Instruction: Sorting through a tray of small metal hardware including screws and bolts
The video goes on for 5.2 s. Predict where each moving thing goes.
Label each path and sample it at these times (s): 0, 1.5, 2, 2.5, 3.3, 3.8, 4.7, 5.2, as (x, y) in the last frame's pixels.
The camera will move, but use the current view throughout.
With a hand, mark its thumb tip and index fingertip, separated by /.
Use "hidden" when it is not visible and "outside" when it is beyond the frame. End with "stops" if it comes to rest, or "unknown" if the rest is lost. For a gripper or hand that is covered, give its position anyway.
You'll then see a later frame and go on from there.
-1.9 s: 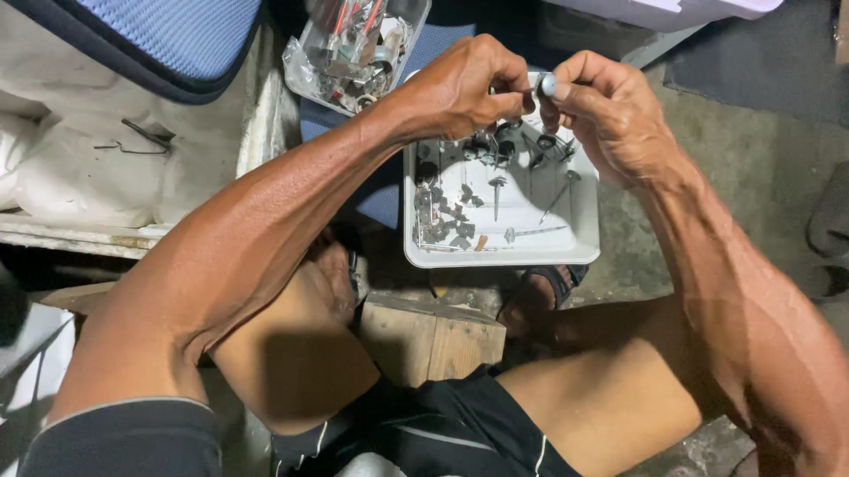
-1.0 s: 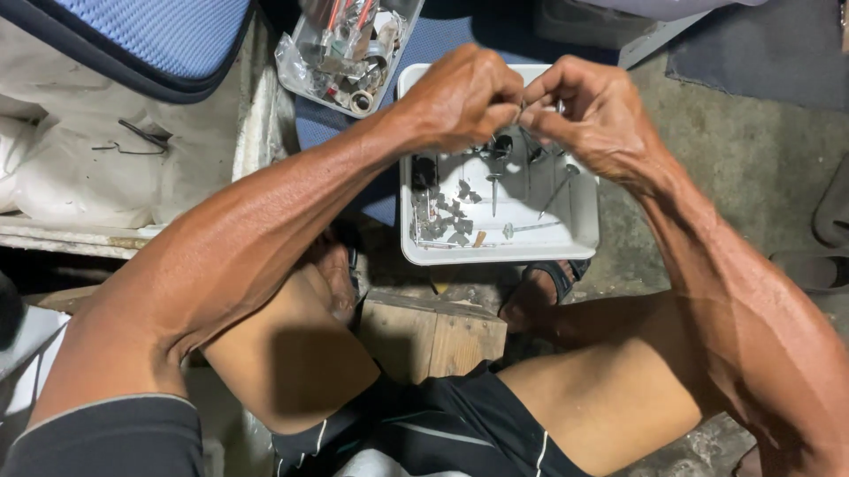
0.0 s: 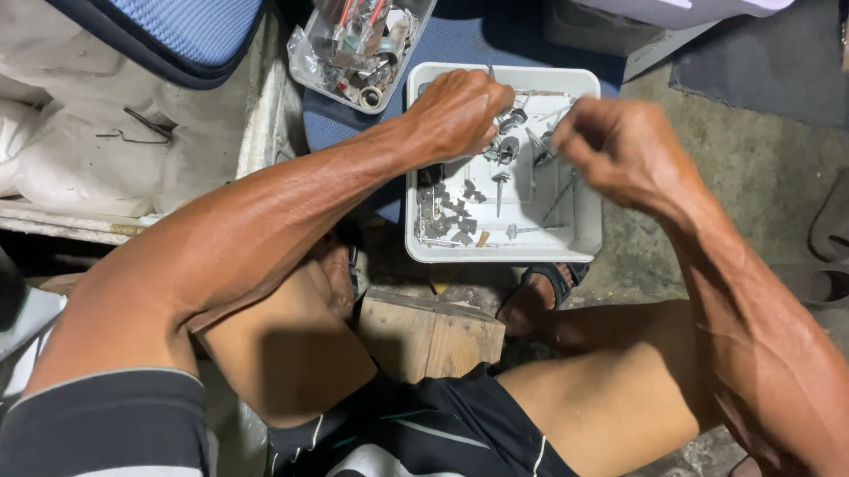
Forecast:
roofing nail with round cap: hidden (523, 117) (527, 123) (538, 145) (537, 156) hidden hidden hidden
roofing nail with round cap: hidden hidden hidden hidden hidden (560, 168) (550, 137) (554, 140)
left hand: (473, 111)/(481, 123) (495, 120)/(489, 134) (511, 123)/(502, 130) (551, 170)/(536, 145) (502, 137)/(478, 141) (532, 153)/(521, 154) (541, 164)/(534, 124) (512, 125)/(500, 139)
right hand: (566, 142)/(558, 154) (542, 119)/(548, 111) (529, 130)/(540, 118) (543, 142)/(559, 143) (556, 157)/(539, 146) (572, 169)/(568, 164) (557, 141)/(559, 157) (569, 154)/(570, 153)

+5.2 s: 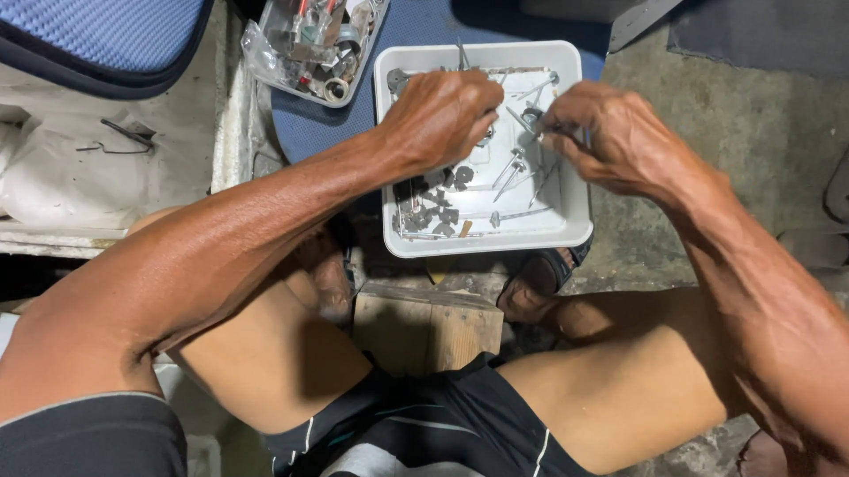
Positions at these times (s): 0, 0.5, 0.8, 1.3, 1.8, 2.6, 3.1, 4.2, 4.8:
roofing nail with round cap: hidden hidden (496, 122) (514, 132) (562, 149) hidden hidden hidden hidden
roofing nail with round cap: hidden hidden hidden hidden hidden (528, 110) (528, 89) (532, 137) hidden
left hand: (489, 109)/(477, 124) (472, 83)/(459, 78) (475, 128)/(475, 103) (511, 128)/(521, 127) (513, 165)/(491, 130) (493, 108)/(502, 91) (501, 97)/(487, 93) (522, 146)/(516, 126) (476, 115)/(485, 103)
right hand: (549, 136)/(551, 134) (504, 144)/(496, 130) (517, 135)/(513, 138) (534, 138)/(538, 126) (585, 145)/(569, 144) (537, 117)/(538, 112) (541, 90)/(548, 75) (540, 157)/(552, 160) (522, 144)/(514, 151)

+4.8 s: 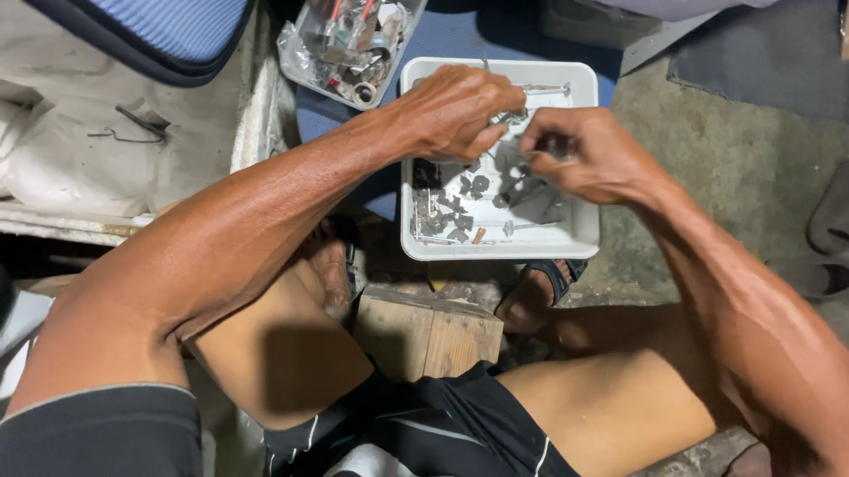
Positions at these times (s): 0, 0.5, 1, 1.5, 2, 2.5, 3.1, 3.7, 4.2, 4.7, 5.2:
roofing nail with round cap: hidden (544, 123) (540, 137) (548, 128) (575, 139) hidden hidden hidden hidden hidden hidden
roofing nail with round cap: hidden hidden hidden hidden hidden hidden (562, 158) (541, 146) (545, 148) (557, 159) hidden
left hand: (495, 128)/(505, 116) (506, 116)/(504, 118) (509, 133)/(508, 136) (529, 125)/(523, 119) (521, 137)/(513, 143) (525, 130)/(512, 122) (539, 150)/(537, 147) (536, 148)/(515, 158) (549, 163)/(538, 151) (542, 137)/(537, 107) (517, 107)/(521, 90)
right hand: (537, 158)/(530, 164) (561, 128)/(562, 119) (553, 137)/(553, 132) (557, 126)/(562, 129) (598, 120)/(602, 131) (574, 158)/(572, 145) (575, 154)/(567, 154) (541, 154)/(551, 143) (553, 141)/(566, 138) (565, 159)/(571, 168) (584, 139)/(574, 134)

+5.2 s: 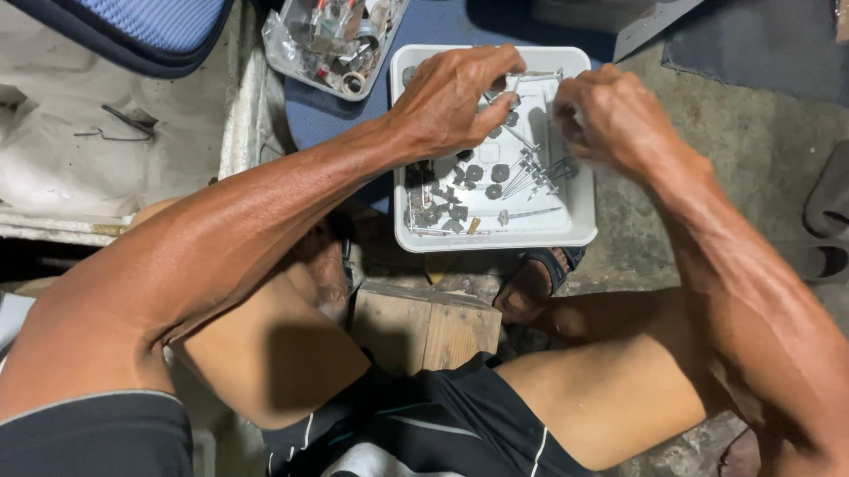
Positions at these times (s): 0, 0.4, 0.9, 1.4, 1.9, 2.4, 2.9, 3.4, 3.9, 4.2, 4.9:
roofing nail with round cap: hidden hidden (520, 108) (563, 95) (552, 108) (535, 137) (548, 136) (561, 155) hidden hidden hidden
left hand: (509, 93)/(513, 75) (510, 113)/(523, 87) (506, 121)/(508, 99) (542, 106)/(536, 109) (527, 116)/(516, 125) (521, 143)/(506, 144) (562, 146)/(556, 129) (528, 81)/(515, 91) (441, 111)/(449, 103) (431, 136)/(447, 127) (547, 135)/(538, 96)
right hand: (579, 125)/(569, 121) (562, 149)/(542, 126) (539, 119)/(540, 101) (577, 104)/(576, 94) (567, 112)/(570, 101) (562, 139)/(552, 132) (553, 137)/(566, 148) (576, 162)/(576, 156) (552, 169)/(556, 150) (545, 171)/(548, 151) (543, 117)/(552, 111)

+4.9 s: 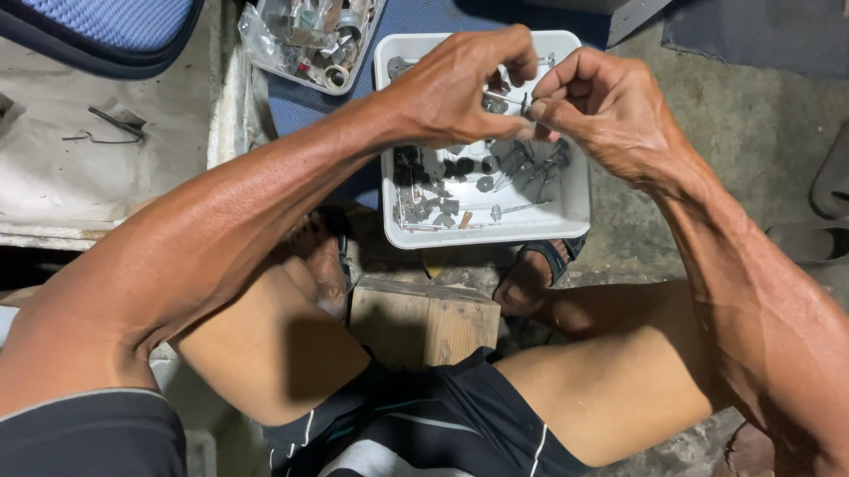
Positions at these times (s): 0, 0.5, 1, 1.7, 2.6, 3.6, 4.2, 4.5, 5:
roofing nail with round cap: (517, 103) (538, 119) (558, 155) hidden hidden hidden hidden hidden hidden
roofing nail with round cap: hidden hidden hidden hidden (532, 64) (530, 132) hidden hidden hidden
roofing nail with round cap: hidden hidden hidden hidden hidden hidden hidden (508, 127) (519, 102)
left hand: (536, 126)/(526, 86) (523, 128)/(531, 118) (463, 88)/(460, 87) (415, 103)/(432, 91) (529, 83)/(527, 59) (447, 74)/(444, 63) (470, 124)/(458, 121) (507, 124)/(499, 128) (504, 99)/(505, 96)
right hand: (532, 107)/(541, 101) (558, 120)/(558, 110) (577, 150)/(567, 151) (546, 140)/(551, 126) (531, 92)/(532, 106) (539, 142)/(553, 122) (528, 129)/(523, 95) (522, 127)/(513, 114) (537, 108)/(542, 117)

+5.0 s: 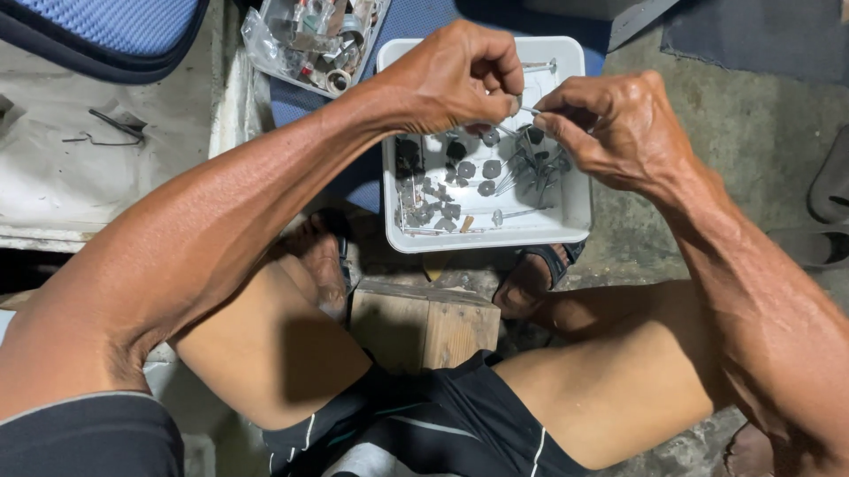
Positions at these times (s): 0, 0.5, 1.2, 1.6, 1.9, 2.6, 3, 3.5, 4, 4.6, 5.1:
roofing nail with round cap: (523, 107) (532, 98) (530, 134) hidden hidden hidden hidden hidden hidden hidden hidden
roofing nail with round cap: hidden hidden hidden hidden (520, 126) (524, 112) (538, 93) (531, 136) hidden hidden hidden
roofing nail with round cap: hidden hidden hidden hidden hidden hidden hidden hidden (492, 89) (535, 96) (526, 109)
left hand: (508, 105)/(510, 102) (525, 98)/(521, 102) (438, 95)/(439, 86) (444, 114)/(441, 125) (527, 126)/(510, 124) (513, 117)/(516, 109) (526, 93)/(520, 94) (485, 82)/(466, 79) (450, 101)/(436, 81) (503, 99)/(498, 94) (503, 111)/(481, 118)
right hand: (541, 114)/(545, 123) (546, 107)/(552, 70) (534, 140)/(547, 128) (533, 134)/(536, 118) (527, 128)/(517, 119) (542, 113)/(541, 128) (535, 103)/(547, 65) (541, 135)/(550, 127) (511, 112)/(506, 82) (546, 101)/(546, 86) (540, 112)/(538, 105)

